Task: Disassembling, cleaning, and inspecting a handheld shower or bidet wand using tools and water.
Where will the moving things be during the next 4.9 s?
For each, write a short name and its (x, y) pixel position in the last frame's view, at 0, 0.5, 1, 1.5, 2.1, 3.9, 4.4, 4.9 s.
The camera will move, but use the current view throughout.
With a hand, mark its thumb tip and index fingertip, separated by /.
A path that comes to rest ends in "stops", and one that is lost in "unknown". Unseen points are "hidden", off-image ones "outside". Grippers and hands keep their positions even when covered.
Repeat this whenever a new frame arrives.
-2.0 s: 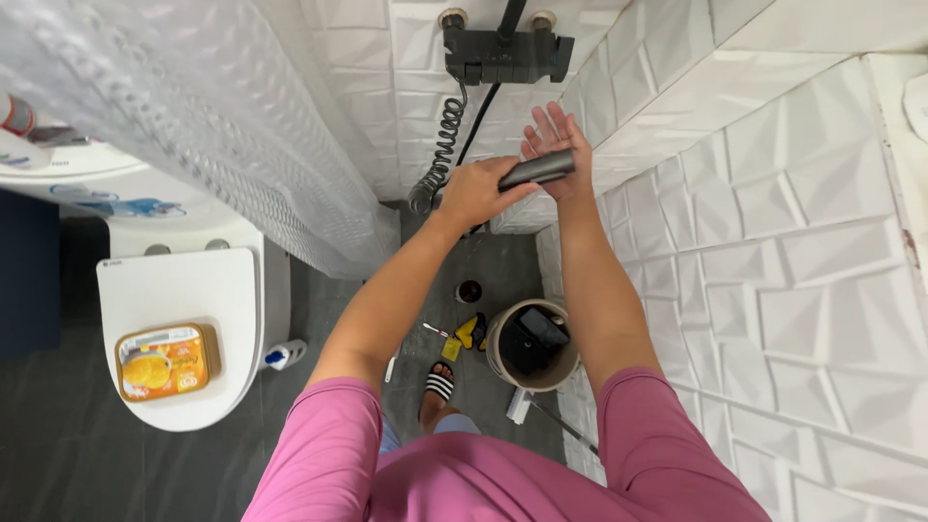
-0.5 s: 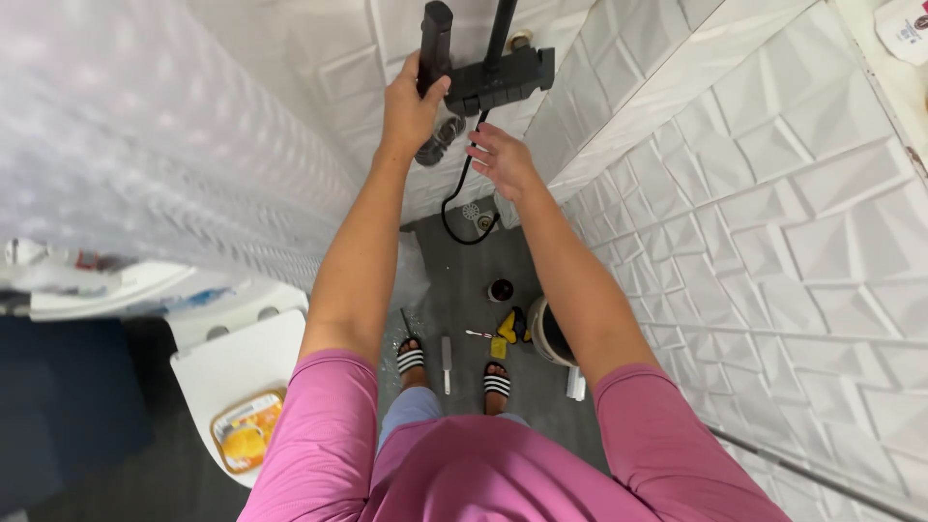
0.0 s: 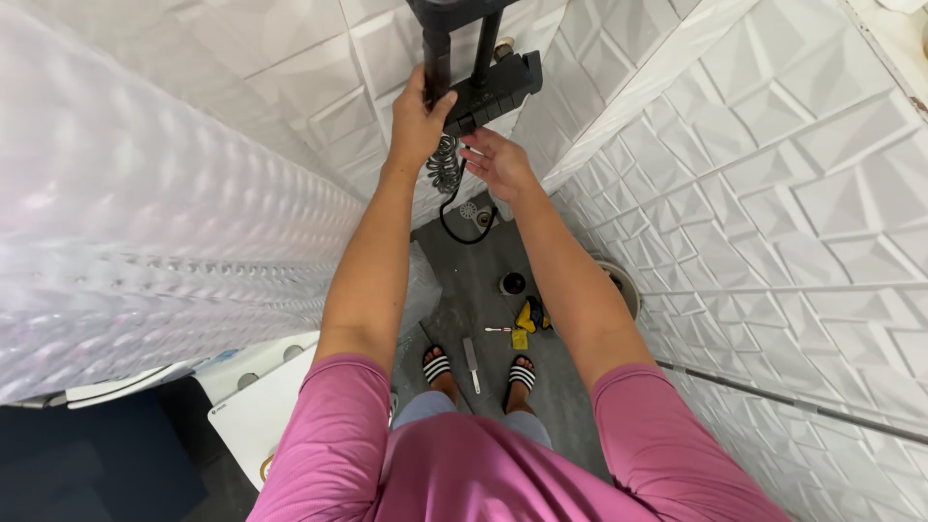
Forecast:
dark grey bidet wand: (436, 65) (440, 91) hidden hidden hidden hidden hidden hidden
beige plastic water dipper: hidden hidden hidden hidden (582, 291) (578, 171) (562, 162) (563, 157)
square black rain shower head: (610, 311) (610, 311) (610, 311) (586, 296) (576, 321) stops
left hand: (452, 91)/(434, 58) (498, 187)/(471, 162) (553, 262)/(548, 251) (527, 272)/(524, 264) (526, 277)/(524, 269) unknown
right hand: (484, 133)/(474, 127) (609, 234)/(600, 230) (604, 310)/(602, 309) (586, 287)/(589, 268) (578, 266)/(584, 269) (642, 202)/(637, 216) (618, 187)/(605, 199) (604, 184)/(606, 204)

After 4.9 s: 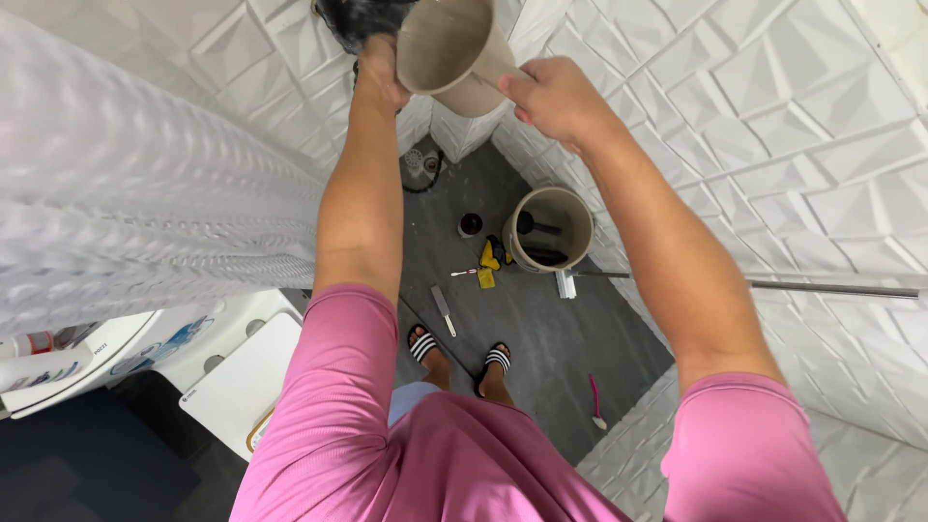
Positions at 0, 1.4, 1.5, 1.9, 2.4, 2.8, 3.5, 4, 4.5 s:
beige plastic water dipper: (454, 55) (509, 231) (512, 248) (461, 64) (485, 232) (452, 237) (477, 296) (409, 196) (446, 268)
left hand: (396, 40)/(412, 38) (475, 220)/(471, 218) (478, 233)/(475, 231) (419, 195)/(414, 175) (419, 245)/(417, 228) (416, 293)/(411, 280) (412, 292)/(405, 280) (382, 306)/(377, 295) (441, 283)/(430, 275)
right hand: (505, 82)/(514, 108) (546, 257)/(544, 266) (543, 256)/(543, 263) (525, 4)/(526, 22) (527, 240)/(518, 245) (464, 220)/(465, 227) (506, 300)/(501, 301) (419, 188)/(418, 193) (488, 324)/(475, 306)

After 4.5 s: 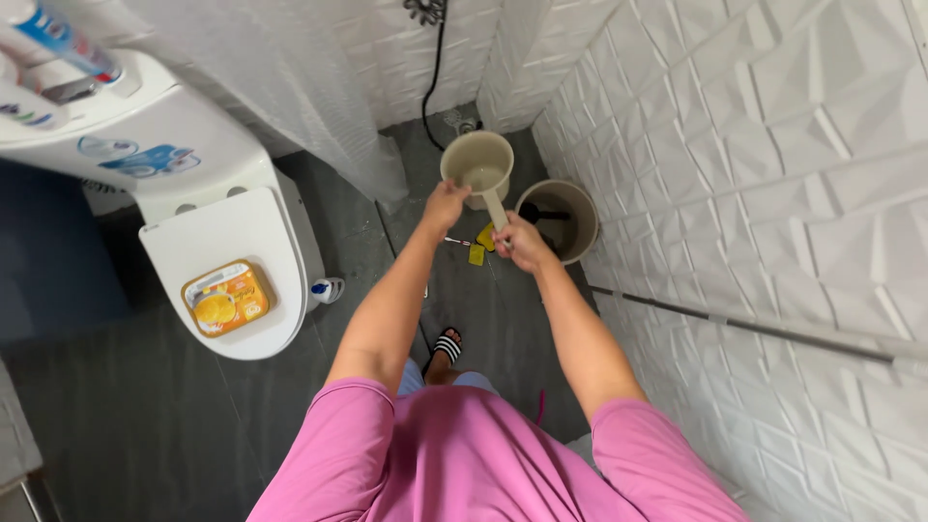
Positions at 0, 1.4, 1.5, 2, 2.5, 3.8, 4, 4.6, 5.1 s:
beige plastic water dipper: (478, 170) (583, 233) (582, 229) (575, 217) (482, 190) (491, 248) (494, 254) (487, 251) (495, 246)
left hand: (469, 182)/(459, 178) (522, 240)/(520, 234) (522, 237)/(520, 230) (526, 211)/(528, 207) (479, 200)/(487, 200) (472, 245)/(473, 235) (475, 249)/(478, 239) (466, 212)/(464, 204) (479, 218)/(480, 214)
right hand: (499, 232)/(493, 215) (579, 252)/(585, 250) (579, 248)/(586, 249) (567, 231)/(573, 232) (481, 202)/(487, 195) (505, 248)/(509, 243) (503, 247)/(507, 244) (499, 252)/(506, 250) (504, 239)/(507, 232)

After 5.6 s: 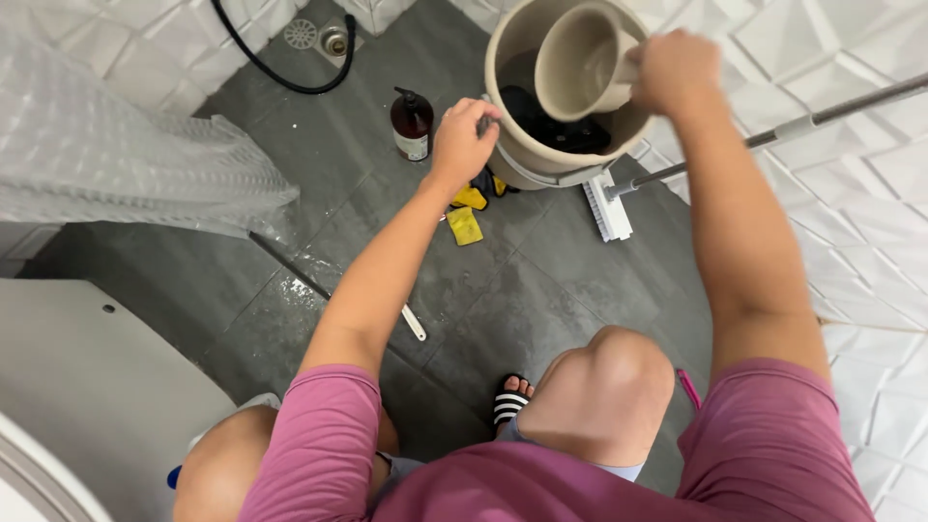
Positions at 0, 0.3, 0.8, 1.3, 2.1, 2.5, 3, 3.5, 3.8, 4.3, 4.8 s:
beige plastic water dipper: (584, 61) (559, 48) (539, 84) stops
round black handheld shower head: hidden hidden hidden (507, 5) (394, 228) (395, 256) (344, 263) (344, 257) (350, 250) (356, 249) (363, 268)
square black rain shower head: (558, 130) (558, 130) (558, 130) (558, 130) (528, 130) (523, 93) (412, 129) (355, 220) (364, 199) (427, 263) (416, 269)
left hand: (494, 127)/(494, 116) (499, 129)/(493, 103) (501, 122)/(465, 65) (488, 94)/(439, 30) (421, 254)/(401, 251) (416, 285)/(400, 283) (376, 287)/(355, 289) (374, 280)/(364, 282) (381, 272)/(363, 272) (387, 277)/(370, 275) (387, 292)/(370, 283)
right hand: (638, 87)/(627, 61) (593, 96)/(582, 79) (496, 133)/(474, 95) (517, 11)/outside (547, 141)/(540, 138) (562, 73)/(577, 56) (494, 87)/(499, 72) (385, 202)/(385, 184) (399, 206)/(396, 191) (466, 297)/(450, 294) (452, 282)/(448, 282)

